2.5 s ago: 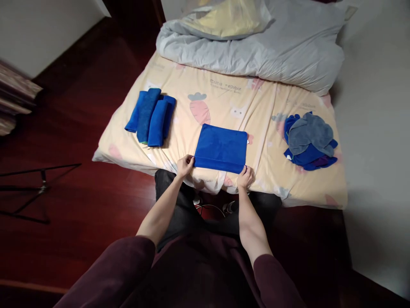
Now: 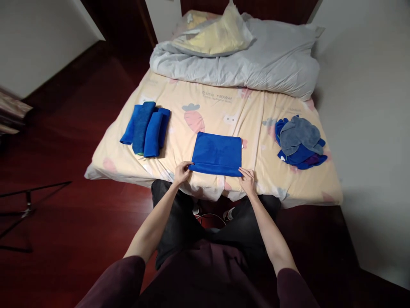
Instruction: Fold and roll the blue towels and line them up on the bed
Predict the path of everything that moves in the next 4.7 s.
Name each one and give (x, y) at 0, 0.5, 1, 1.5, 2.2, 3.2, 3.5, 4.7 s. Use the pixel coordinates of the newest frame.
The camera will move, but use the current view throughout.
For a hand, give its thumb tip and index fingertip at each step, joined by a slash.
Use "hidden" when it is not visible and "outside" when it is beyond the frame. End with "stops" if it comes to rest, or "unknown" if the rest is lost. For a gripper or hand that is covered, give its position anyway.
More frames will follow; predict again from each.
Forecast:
right hand: (241, 175)/(237, 170) (242, 174)/(238, 168) (241, 170)/(242, 177) (241, 170)/(242, 177) (241, 170)/(241, 175) (241, 171)/(243, 179) (241, 171)/(243, 179) (239, 172)/(235, 171)

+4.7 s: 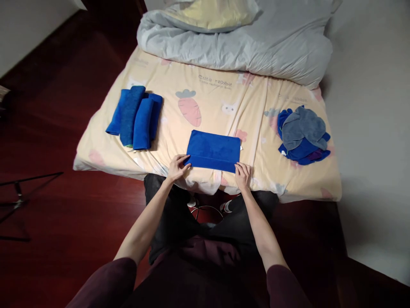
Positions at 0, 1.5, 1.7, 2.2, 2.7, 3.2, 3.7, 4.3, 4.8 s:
left hand: (191, 164)/(191, 156) (185, 158)/(185, 159) (185, 158)/(186, 160) (186, 159)/(185, 161) (186, 159)/(185, 159) (186, 159)/(184, 156) (187, 160)/(190, 159) (187, 164)/(190, 158) (187, 160)/(189, 157)

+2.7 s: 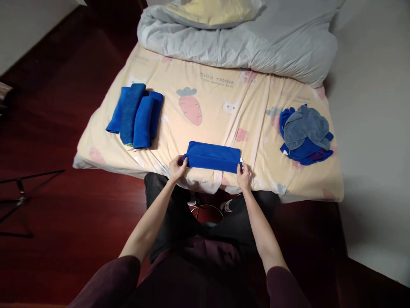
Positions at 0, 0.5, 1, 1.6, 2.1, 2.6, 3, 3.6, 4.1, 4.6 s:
left hand: (187, 158)/(186, 158) (187, 158)/(184, 155) (187, 160)/(190, 158) (188, 163)/(191, 157) (188, 159)/(189, 156) (186, 157)/(186, 157) (186, 156)/(187, 157) (188, 155)/(188, 157) (187, 156)/(185, 162) (195, 152)/(191, 157)
right hand: (239, 165)/(239, 165) (240, 166)/(240, 164) (240, 167)/(235, 163) (233, 172)/(235, 160) (239, 169)/(236, 161) (239, 166)/(238, 168) (239, 165)/(238, 170) (239, 163)/(239, 170) (238, 166)/(232, 159) (238, 171)/(232, 159)

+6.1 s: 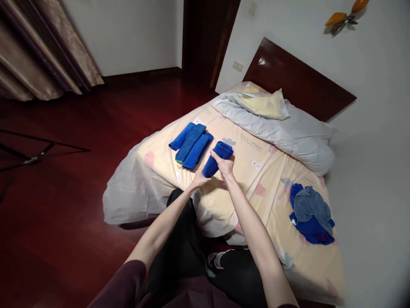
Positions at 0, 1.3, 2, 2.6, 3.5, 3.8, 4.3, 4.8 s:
blue towel: (217, 158) (210, 156) (211, 156) (208, 151) (218, 154) (219, 154) (229, 165) (229, 165)
long gray-blue towel: (313, 208) (313, 208) (313, 208) (313, 208) (313, 208) (311, 206) (318, 207) (308, 235)
left hand: (211, 178)/(210, 168) (206, 176)/(205, 165) (207, 176)/(204, 165) (211, 174)/(202, 160) (209, 168)/(210, 162) (205, 169)/(207, 162) (234, 188)/(235, 184) (282, 254)/(295, 257)
right hand: (211, 149)/(214, 150) (202, 152)/(208, 149) (203, 153)/(210, 149) (208, 155)/(226, 141) (308, 225)/(309, 220) (293, 220)/(298, 218) (303, 217)/(302, 210) (291, 260)/(286, 259)

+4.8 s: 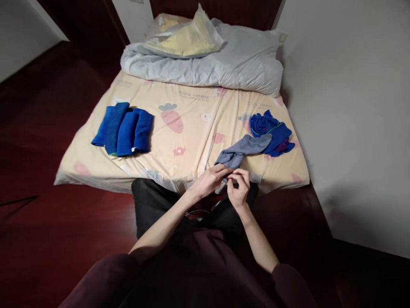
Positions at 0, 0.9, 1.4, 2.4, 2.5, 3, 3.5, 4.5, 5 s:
long gray-blue towel: (242, 150) (211, 170) (208, 179) (136, 161) (149, 159) (175, 157) (194, 163) (205, 161) (199, 128)
left hand: (224, 176)/(235, 173) (184, 171)/(187, 160) (186, 189)/(197, 187) (35, 107)/(23, 123) (44, 108)/(32, 118) (72, 110)/(69, 107) (78, 107)/(80, 112) (100, 122)/(99, 126) (98, 89)/(93, 91)
right hand: (231, 176)/(227, 177) (222, 186)/(220, 183) (200, 192)/(200, 189) (241, 180)/(242, 180) (246, 176)/(249, 176) (264, 165)/(278, 166) (287, 165)/(290, 160) (293, 143)/(298, 143) (286, 123)/(286, 120)

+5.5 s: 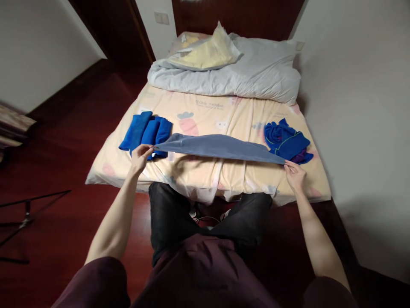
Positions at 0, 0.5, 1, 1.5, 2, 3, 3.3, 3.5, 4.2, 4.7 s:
long gray-blue towel: (220, 146) (219, 160) (218, 161) (216, 161) (215, 160) (216, 159) (214, 161) stops
left hand: (155, 149)/(153, 149) (167, 176)/(170, 176) (164, 179)/(168, 179) (207, 166)/(209, 158) (201, 165)/(201, 157) (180, 150)/(180, 147) (180, 138)/(179, 136) (182, 138)/(177, 137) (188, 145)/(182, 137) (186, 145)/(179, 138)
right hand: (285, 166)/(285, 166) (273, 187)/(269, 187) (273, 189)/(269, 189) (207, 166)/(206, 160) (222, 168)/(223, 160) (265, 156)/(262, 153) (262, 150)/(262, 150) (261, 149)/(261, 149) (248, 151)/(250, 145) (257, 152)/(259, 146)

